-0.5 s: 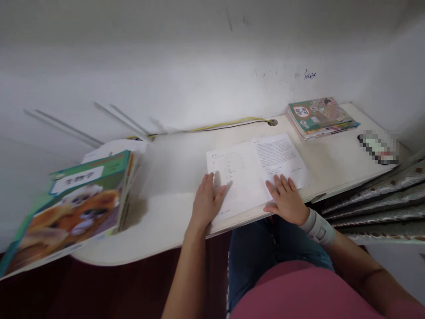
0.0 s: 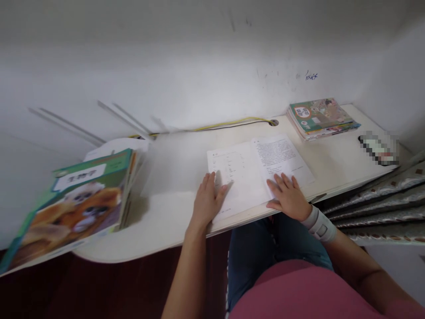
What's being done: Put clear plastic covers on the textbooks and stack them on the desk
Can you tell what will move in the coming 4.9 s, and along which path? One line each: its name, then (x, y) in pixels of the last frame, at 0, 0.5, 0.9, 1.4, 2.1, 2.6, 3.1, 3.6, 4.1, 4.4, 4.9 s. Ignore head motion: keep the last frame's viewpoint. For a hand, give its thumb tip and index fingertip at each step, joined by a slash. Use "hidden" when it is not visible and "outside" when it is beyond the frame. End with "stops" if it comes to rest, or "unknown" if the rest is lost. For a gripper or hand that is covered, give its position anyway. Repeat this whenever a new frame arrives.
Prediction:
blue physics textbook: (258, 175) (258, 173) (258, 173) (260, 174) (259, 173) (261, 173) (264, 173) (264, 168) (287, 163) (284, 162) (281, 162)
clear plastic book cover: (254, 176) (254, 175) (255, 175) (256, 176) (255, 175) (254, 176) (254, 175) (238, 168) (241, 159) (238, 171) (240, 175)
left hand: (225, 187)/(214, 173) (223, 186)/(212, 173) (226, 186)/(215, 172) (224, 187)/(213, 173) (219, 185)/(212, 173) (207, 189)/(197, 179) (203, 193)/(199, 195) (211, 157)/(209, 166) (226, 156)/(225, 164) (195, 190)/(191, 197) (276, 182)/(265, 169)
right hand: (267, 205)/(267, 181) (269, 205)/(270, 182) (258, 190)/(257, 176) (268, 176)/(263, 168) (275, 176)/(274, 162) (285, 178)/(286, 165) (281, 188)/(278, 180) (279, 176)/(269, 160) (304, 150)/(293, 150) (303, 158)/(298, 152) (290, 137)/(286, 137)

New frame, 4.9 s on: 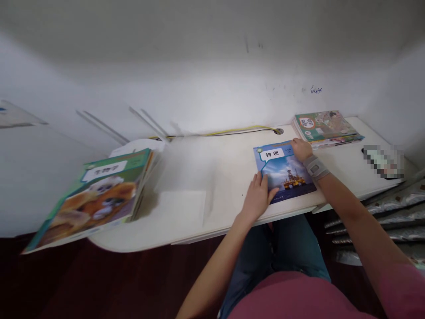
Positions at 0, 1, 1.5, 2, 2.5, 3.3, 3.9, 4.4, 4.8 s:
blue physics textbook: (284, 170) (282, 172) (280, 172) (275, 175) (271, 171) (271, 173) stops
left hand: (277, 189)/(268, 176) (281, 203)/(273, 181) (264, 189)/(261, 176) (260, 184)/(253, 174) (241, 187)/(241, 179) (228, 192)/(224, 180) (223, 191)/(218, 180) (225, 191)/(221, 181) (233, 194)/(227, 181)
right hand: (294, 146)/(290, 146) (287, 140)/(285, 136) (266, 181)/(257, 167) (270, 167)/(262, 163) (275, 163)/(271, 159) (240, 193)/(240, 173) (236, 189)/(240, 170) (233, 197)/(239, 177) (233, 199)/(238, 182)

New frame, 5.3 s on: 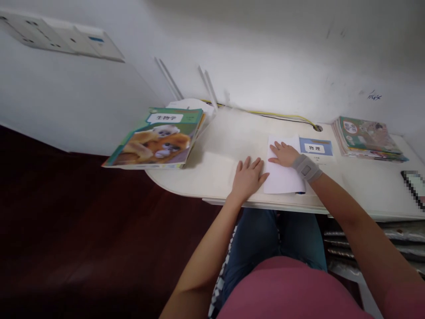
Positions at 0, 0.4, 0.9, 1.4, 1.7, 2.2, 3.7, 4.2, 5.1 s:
clear plastic book cover: (284, 163) (284, 163) (285, 165) (285, 164) (284, 164) (285, 164) (283, 165) (281, 165) (264, 151)
left hand: (267, 174)/(263, 162) (264, 173)/(263, 164) (258, 170)/(262, 165) (262, 171)/(260, 161) (266, 177)/(265, 166) (260, 169)/(260, 161) (263, 173)/(262, 164) (257, 169)/(257, 159) (265, 152)/(264, 158)
right hand: (269, 159)/(271, 145) (267, 158)/(274, 148) (273, 158)/(276, 149) (270, 156)/(268, 147) (271, 152)/(271, 144) (264, 203)/(267, 182) (271, 187)/(274, 169) (280, 170)/(286, 154) (290, 195)/(292, 174)

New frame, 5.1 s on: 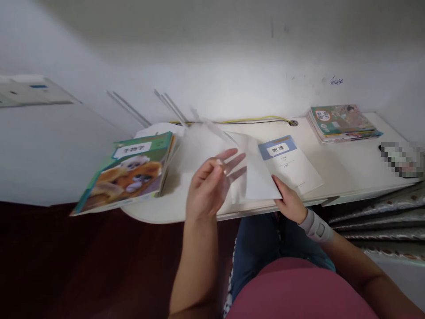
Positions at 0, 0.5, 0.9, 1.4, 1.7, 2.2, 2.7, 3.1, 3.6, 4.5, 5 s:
blue physics textbook: (276, 168) (290, 167) (288, 172) (290, 166) stops
clear plastic book cover: (229, 161) (290, 163) (289, 167) (292, 161) (290, 161) (289, 163) (289, 164) (288, 164) (288, 165) stops
left hand: (218, 165)/(225, 170) (273, 145)/(260, 134) (265, 152)/(258, 156) (261, 147)/(259, 155) (261, 146)/(261, 156) (262, 145)/(260, 157) (264, 146)/(261, 157) (263, 146)/(261, 158) (265, 147)/(261, 158) (266, 147)/(262, 148) (258, 139)/(258, 139)
right hand: (274, 196)/(271, 175) (310, 176)/(306, 168) (318, 164)/(317, 159) (316, 134)/(315, 130) (276, 124)/(281, 131) (269, 141)/(268, 143) (272, 145)/(265, 140) (272, 143)/(272, 140) (273, 141)/(273, 144) (320, 157)/(322, 156) (313, 145)/(316, 151)

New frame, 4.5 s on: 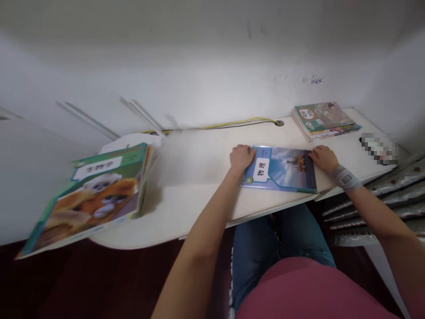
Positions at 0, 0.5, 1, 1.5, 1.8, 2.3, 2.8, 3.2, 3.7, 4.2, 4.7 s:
blue physics textbook: (280, 168) (278, 168) (274, 164) (272, 164) (272, 165) (273, 166) (273, 166) (277, 165) (272, 164) stops
clear plastic book cover: (280, 168) (278, 168) (274, 164) (272, 164) (272, 165) (273, 166) (273, 166) (277, 165) (272, 164) stops
left hand: (254, 149)/(251, 151) (245, 142)/(245, 142) (237, 147)/(236, 147) (245, 146)/(239, 136) (276, 150)/(263, 145) (278, 154)/(265, 146) (274, 159)/(266, 145) (262, 154)/(253, 148) (262, 154)/(257, 146) (266, 154)/(260, 147) (248, 154)/(243, 152)
right hand: (309, 154)/(310, 153) (300, 143)/(304, 149) (293, 139)/(290, 138) (293, 139)/(290, 134) (293, 140)/(289, 133) (296, 139)/(293, 130) (263, 149)/(260, 148) (281, 149)/(281, 141) (269, 153)/(267, 146) (274, 152)/(269, 147) (289, 145)/(286, 146)

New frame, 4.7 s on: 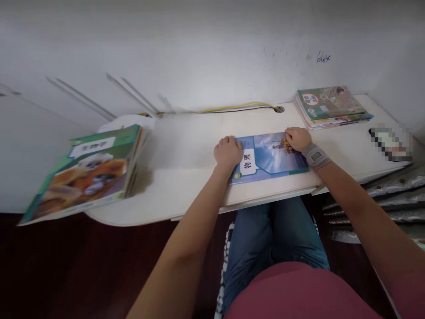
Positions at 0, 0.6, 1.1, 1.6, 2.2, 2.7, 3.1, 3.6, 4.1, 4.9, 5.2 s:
left hand: (241, 142)/(237, 139) (232, 136)/(225, 127) (232, 134)/(229, 133) (231, 131)/(229, 143) (236, 137)/(229, 136) (259, 134)/(259, 136) (258, 132)/(257, 134) (258, 129)/(258, 131) (244, 133)/(245, 133) (238, 125)/(239, 131) (231, 145)/(231, 153)
right hand: (287, 134)/(285, 135) (286, 132)/(285, 134) (290, 128)/(288, 125) (290, 124)/(292, 130) (292, 129)/(292, 132) (292, 129)/(293, 131) (267, 138)/(266, 136) (271, 135)/(272, 128) (280, 134)/(281, 126) (284, 140)/(284, 132) (282, 138)/(283, 131)

